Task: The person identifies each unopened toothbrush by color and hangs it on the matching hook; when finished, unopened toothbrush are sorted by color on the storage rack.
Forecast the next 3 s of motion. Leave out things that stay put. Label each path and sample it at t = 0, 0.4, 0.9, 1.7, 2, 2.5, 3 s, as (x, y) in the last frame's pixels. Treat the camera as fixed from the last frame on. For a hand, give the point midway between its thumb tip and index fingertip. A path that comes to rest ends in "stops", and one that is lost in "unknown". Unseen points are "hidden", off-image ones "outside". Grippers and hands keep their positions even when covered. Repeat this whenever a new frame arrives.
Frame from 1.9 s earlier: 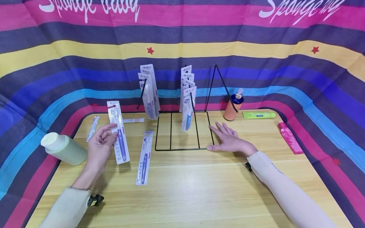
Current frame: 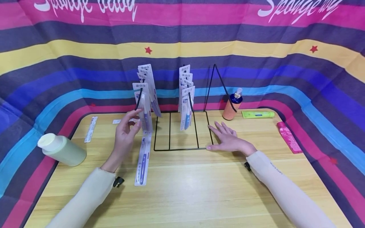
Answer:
packaged purple toothbrush: (143, 158) (143, 158) (143, 158) (137, 157) (129, 156) (117, 133) (133, 135)
left hand: (137, 116) (136, 113) (135, 136) (135, 153) (127, 152) (112, 135) (126, 145)

